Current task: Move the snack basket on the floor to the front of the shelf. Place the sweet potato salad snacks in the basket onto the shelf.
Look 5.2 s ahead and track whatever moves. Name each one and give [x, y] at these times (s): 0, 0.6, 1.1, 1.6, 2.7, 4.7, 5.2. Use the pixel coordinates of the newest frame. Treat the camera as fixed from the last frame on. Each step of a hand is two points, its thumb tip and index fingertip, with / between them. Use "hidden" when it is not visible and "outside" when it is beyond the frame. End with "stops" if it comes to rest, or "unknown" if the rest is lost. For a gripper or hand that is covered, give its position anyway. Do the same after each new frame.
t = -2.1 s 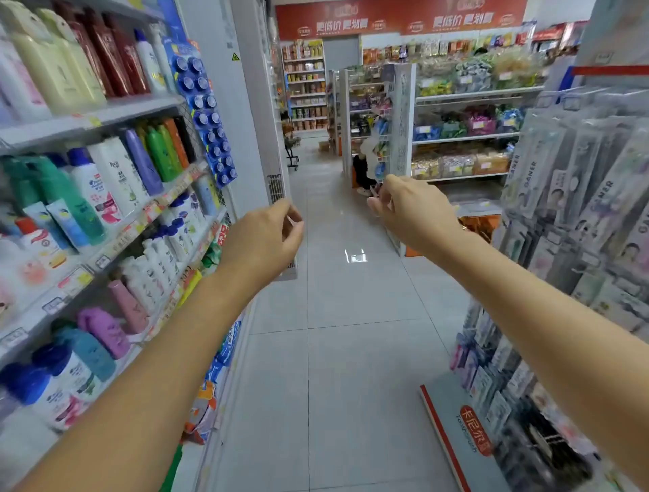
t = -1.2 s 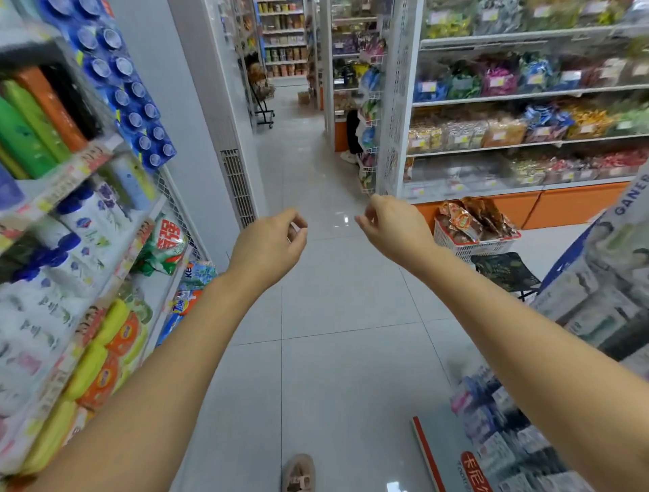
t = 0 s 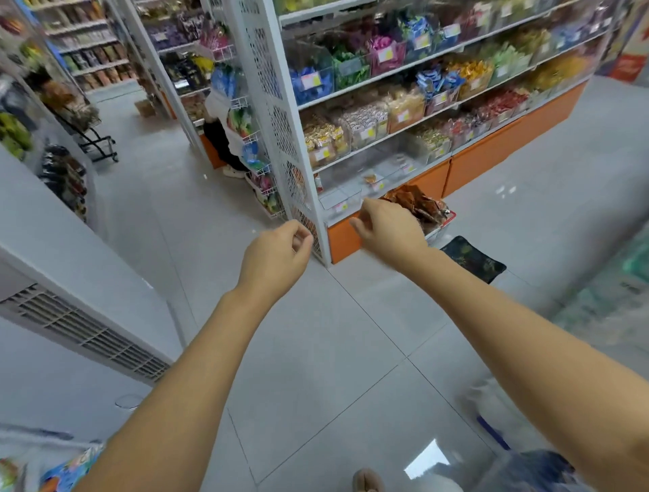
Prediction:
orange sweet potato snack packet: hidden hidden hidden hidden hidden [431, 193] [421, 177]
left hand: [308, 235]/[308, 238] [373, 156]/[371, 163] [419, 125]/[417, 130] [454, 112]/[453, 117] [409, 116]/[406, 117] [414, 185]/[407, 179] [411, 186]/[412, 185]
right hand: [355, 215]/[367, 221] [418, 164]/[426, 171] [471, 136]/[478, 144] [500, 115]/[505, 122] [460, 106]/[460, 105] [417, 186]/[416, 186] unknown

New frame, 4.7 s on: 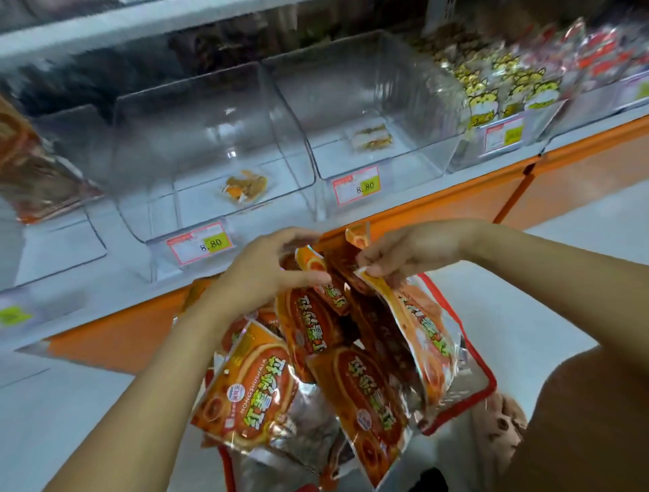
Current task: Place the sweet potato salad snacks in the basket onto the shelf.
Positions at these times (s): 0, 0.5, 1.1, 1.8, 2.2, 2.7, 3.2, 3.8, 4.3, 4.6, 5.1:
orange sweet potato snack packet: [32, 167] [32, 167] [32, 167] [32, 167] outside [20, 157] outside [3, 155] [12, 156] [4, 156] outside
orange sweet potato snack packet: [414, 327] [353, 282] [50, 283] [29, 166] [30, 147] [30, 153] [37, 150] [71, 155] [59, 152] [30, 149] outside
left hand: [338, 284]/[328, 240] [296, 309]/[293, 315] [17, 305]/[49, 312] outside [51, 210]/[59, 200] [24, 184]/[33, 199] [47, 187]/[45, 189] [34, 176]/[41, 190] [56, 191]/[54, 196] unknown

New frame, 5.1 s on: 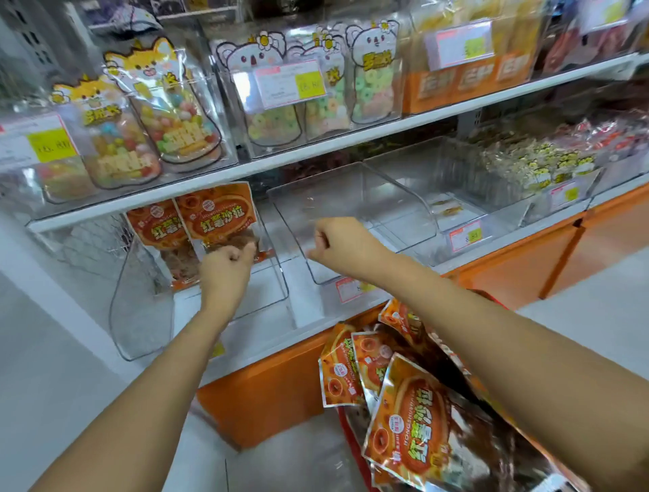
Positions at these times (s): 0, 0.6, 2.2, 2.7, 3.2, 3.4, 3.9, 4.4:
orange sweet potato snack packet: hidden hidden [255, 271] [209, 255] [177, 244] [178, 245] [190, 242] [183, 240]
left hand: [251, 243]/[245, 274] [393, 381]/[386, 361] [231, 255]/[230, 265] [185, 303]/[184, 315] [200, 283]/[199, 277] [206, 283]/[208, 281] [194, 280]/[194, 282] [201, 270]/[199, 283]
right hand: [310, 250]/[326, 248] [442, 373]/[462, 339] [289, 258]/[300, 257] unknown

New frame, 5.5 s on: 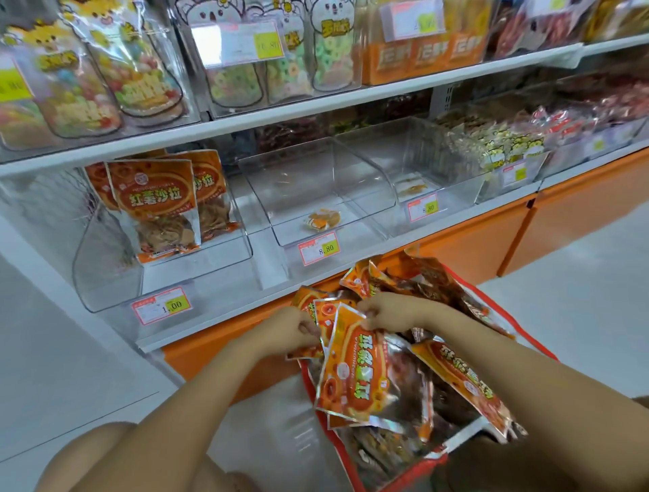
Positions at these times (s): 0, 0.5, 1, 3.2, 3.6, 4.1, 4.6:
orange sweet potato snack packet: [373, 373] [351, 265] [253, 221] [191, 200] [179, 195] [200, 229] [200, 229]
orange sweet potato snack packet: [330, 317] [330, 317] [330, 317] [330, 317] [330, 317] [330, 317] [357, 361]
left hand: [317, 342]/[317, 337] [295, 280]/[316, 280] [216, 230]/[221, 241] [201, 220]/[186, 230] [192, 235]/[185, 246] [253, 224]/[237, 244] [257, 266]/[257, 269]

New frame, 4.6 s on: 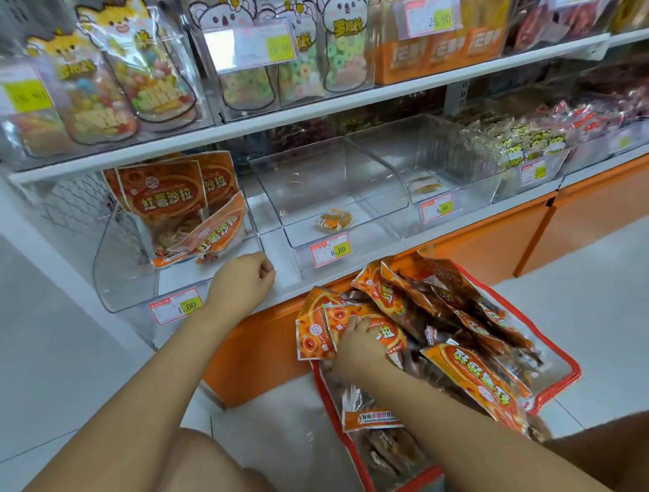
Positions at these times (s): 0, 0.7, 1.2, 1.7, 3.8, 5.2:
orange sweet potato snack packet: [213, 233] [213, 233] [210, 261] [207, 253] [198, 196] [198, 196]
orange sweet potato snack packet: [369, 363] [332, 271] [273, 216] [277, 208] [155, 217] [139, 245]
left hand: [269, 268]/[269, 270] [288, 283]/[298, 294] [197, 228]/[198, 251] [195, 267]/[194, 273] [196, 252]/[191, 267] [197, 232]/[188, 256]
right hand: [330, 356]/[361, 312] [348, 240]/[335, 232] [272, 221]/[285, 223] [279, 209]/[285, 209] [181, 213]/[183, 213] [231, 230]/[250, 237]

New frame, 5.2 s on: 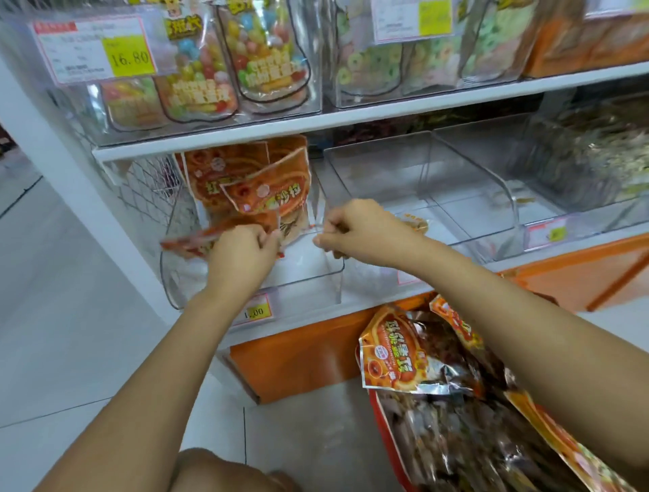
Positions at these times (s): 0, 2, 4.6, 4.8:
orange sweet potato snack packet: [211, 238] hidden [211, 201] [213, 201]
orange sweet potato snack packet: [418, 355] hidden [266, 199] [270, 198]

